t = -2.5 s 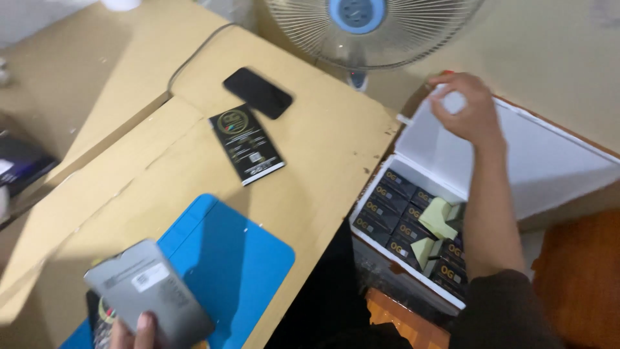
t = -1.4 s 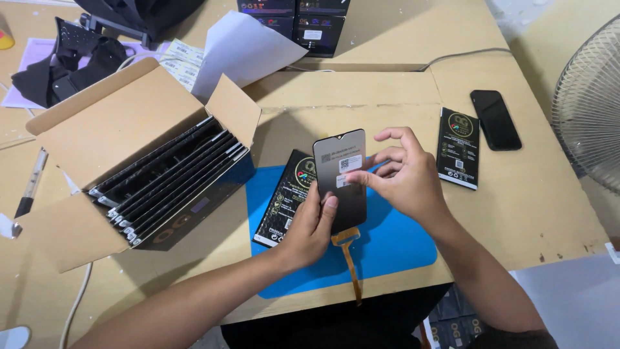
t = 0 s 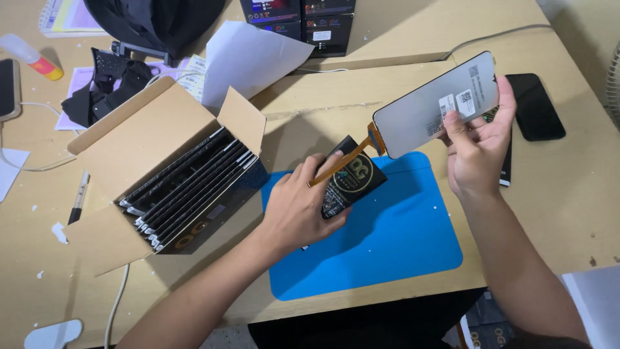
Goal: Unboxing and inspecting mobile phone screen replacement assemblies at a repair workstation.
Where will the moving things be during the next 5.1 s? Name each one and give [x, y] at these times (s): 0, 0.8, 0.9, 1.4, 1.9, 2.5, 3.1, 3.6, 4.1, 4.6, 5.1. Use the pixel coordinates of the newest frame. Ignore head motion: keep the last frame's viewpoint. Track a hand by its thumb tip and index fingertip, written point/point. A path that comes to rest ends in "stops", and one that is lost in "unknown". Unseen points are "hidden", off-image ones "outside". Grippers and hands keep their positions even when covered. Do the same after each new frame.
black OG screen sleeve: [505, 160] [505, 160] [505, 160] [505, 160] [488, 132] [334, 197] [316, 213] [319, 177] [212, 209] stops
phone screen assembly with orange flex cable: hidden hidden hidden hidden hidden hidden hidden [427, 118] [369, 180] [370, 144] [368, 142]
left hand: [352, 209]/[334, 146] [344, 200]/[323, 136] [337, 190]/[327, 136] [189, 176]/[197, 155] [313, 182]/[294, 160] [361, 222]/[327, 152] [362, 213]/[374, 193] [352, 189]/[329, 168] [350, 194]/[362, 190] [365, 214]/[365, 210] [353, 192]/[368, 216]
right hand: [449, 115]/[501, 80] [373, 183]/[370, 153] [381, 179]/[380, 148] [491, 120]/[501, 107] [480, 125]/[491, 112] [365, 239]/[368, 212] [367, 217]/[367, 208] [490, 110]/[473, 116] [394, 154]/[390, 168] [375, 178]/[377, 196] [381, 164]/[378, 181]

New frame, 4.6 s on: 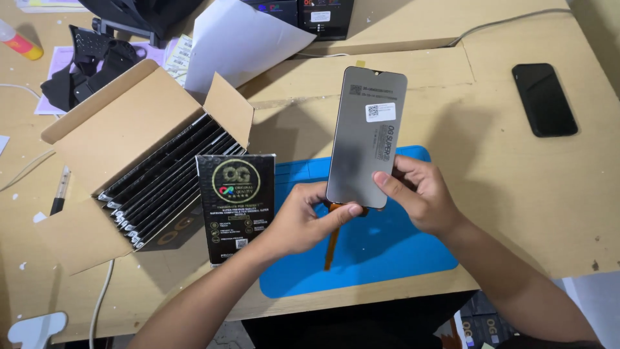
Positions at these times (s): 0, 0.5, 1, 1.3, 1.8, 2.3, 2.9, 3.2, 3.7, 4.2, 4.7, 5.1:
phone screen assembly with orange flex cable: [367, 138] [366, 135] [372, 127] [419, 93] [405, 98] [382, 110] [338, 169] [325, 145] [344, 135] [339, 121] [331, 111] [330, 115]
clear printed protective film: hidden hidden hidden hidden hidden hidden hidden [325, 145] [344, 135] [322, 193] [334, 188] [342, 161]
left hand: [359, 212]/[359, 208] [347, 191]/[362, 216] [352, 189]/[352, 195] [352, 201]/[355, 167] [364, 238]/[371, 226] [357, 216]/[367, 208] [334, 191]/[339, 193] [268, 150]/[267, 150] [316, 165]/[310, 131] [312, 166]/[311, 147] [306, 166]/[302, 137] [304, 163]/[304, 145]
right hand: [372, 175]/[373, 194] [378, 159]/[374, 178] [375, 160]/[373, 176] [424, 122]/[421, 145] [417, 117]/[419, 142] [389, 143]/[389, 157] [363, 175]/[353, 196] [373, 160]/[381, 140] [402, 125]/[402, 137] [340, 224]/[354, 224] [391, 210]/[400, 210] [399, 171]/[404, 176]

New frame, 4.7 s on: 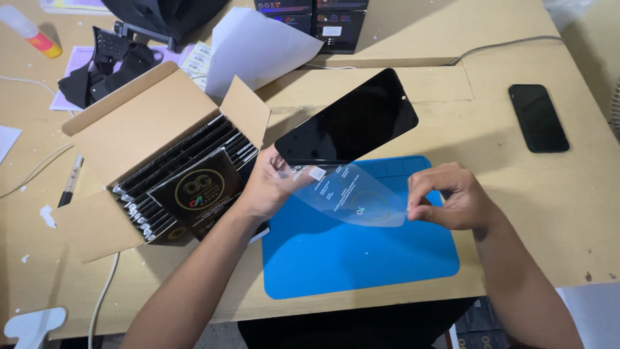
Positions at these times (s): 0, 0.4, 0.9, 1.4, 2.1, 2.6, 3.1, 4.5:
phone screen assembly with orange flex cable: [347, 121] [344, 125] [358, 187] [358, 186] [355, 152] [351, 144] [348, 142] [352, 150]
clear printed protective film: [347, 194] [355, 169] [364, 166] [360, 170] [357, 154] [351, 144] [348, 142] [352, 150]
left hand: [320, 172]/[318, 144] [317, 170]/[318, 152] [311, 171]/[323, 180] [313, 155]/[327, 175] [312, 151]/[329, 164] [312, 152]/[335, 152] [315, 157]/[334, 143] [317, 160]/[330, 151]
right hand: [401, 217]/[410, 218] [409, 180]/[414, 185] [426, 139]/[413, 144] [429, 149]/[422, 163] [422, 134]/[418, 146] [361, 181]/[358, 169] [368, 164]/[369, 134] [419, 133]/[418, 139]

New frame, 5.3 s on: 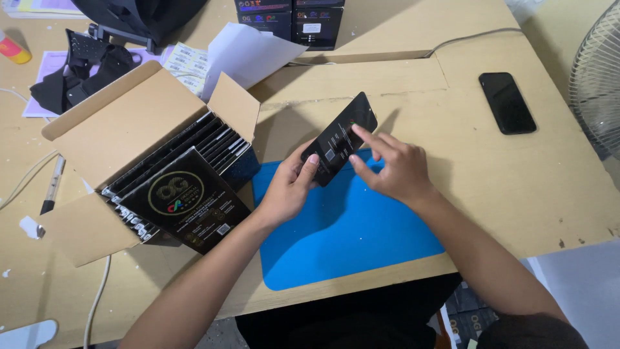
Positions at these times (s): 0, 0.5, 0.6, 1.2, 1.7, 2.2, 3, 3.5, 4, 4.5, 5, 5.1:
phone screen assembly with orange flex cable: [339, 139] [337, 146] [346, 150] [362, 183] [322, 172] [321, 166] [348, 160] [347, 149] [362, 157] [347, 135] [359, 120] [357, 122]
clear printed protective film: [339, 139] [337, 146] [346, 150] hidden hidden hidden hidden hidden hidden hidden hidden hidden
white barcode sticker: hidden hidden hidden hidden outside outside [364, 160] [344, 151] [361, 161] [348, 135] [369, 106] [369, 107]
left hand: [315, 156]/[326, 137] [298, 148]/[315, 143] [301, 149]/[325, 157] [336, 199]/[351, 198] [319, 191]/[318, 176] [325, 187]/[311, 169] [339, 180]/[344, 159] [340, 173]/[339, 147] [341, 181]/[342, 175] [346, 173]/[342, 151] [340, 175]/[354, 189] [336, 174]/[355, 189]
right hand: [354, 159]/[353, 130] [381, 148]/[378, 126] [387, 142]/[390, 133] [375, 149]/[380, 151] [567, 189]/[565, 168] outside [361, 164]/[371, 150] [356, 146]/[383, 109] [351, 168]/[354, 144] [347, 173]/[341, 159] [369, 141]/[360, 140] [368, 141]/[358, 142]

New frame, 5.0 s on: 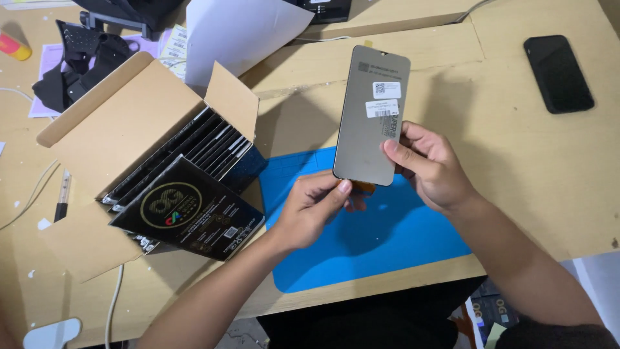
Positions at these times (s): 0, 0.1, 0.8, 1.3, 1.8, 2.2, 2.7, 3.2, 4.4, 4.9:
black OG screen sleeve: [189, 211] [189, 211] [189, 211] [189, 211] [189, 211] [189, 211] [189, 211] [201, 206] [341, 188] [331, 177]
phone screen assembly with orange flex cable: [372, 116] [370, 120] [427, 78] [415, 84] [376, 113] [342, 173] [400, 158] [407, 146] [453, 122] hidden
white barcode sticker: [382, 109] [381, 111] [445, 75] [427, 76] [383, 108] [343, 162] [408, 154] [418, 147] [467, 133] hidden
left hand: [350, 181]/[366, 195] [345, 181]/[368, 196] [360, 188]/[370, 166] [382, 243]/[387, 231] [362, 208]/[375, 201] [353, 192]/[362, 198] [382, 221]/[368, 199] [183, 216]/[153, 207] [367, 215]/[344, 145] [315, 184]/[322, 141]
right hand: [384, 142]/[373, 139] [383, 142]/[372, 142] [422, 112]/[416, 105] [426, 105]/[418, 106] [386, 139]/[383, 136] [365, 173]/[357, 190] [396, 131]/[417, 100] [415, 121]/[435, 95] [468, 108]/[532, 98] [374, 177]/[383, 141]

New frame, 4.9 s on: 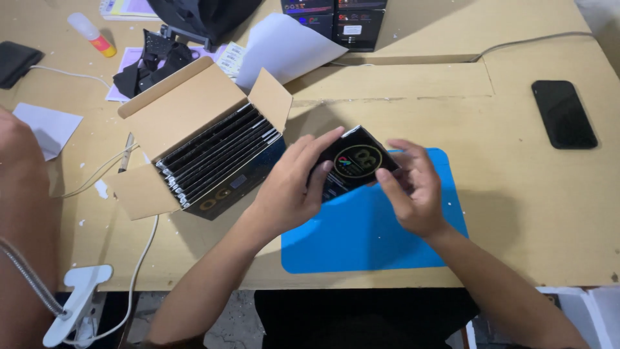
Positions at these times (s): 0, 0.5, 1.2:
black OG screen sleeve: [344, 167] [233, 125] hidden
left hand: [330, 166]/[340, 128] [194, 137]/[199, 109] [285, 175]/[246, 127]
right hand: [381, 173]/[392, 143] [407, 159]/[403, 149] [398, 163]/[393, 163]

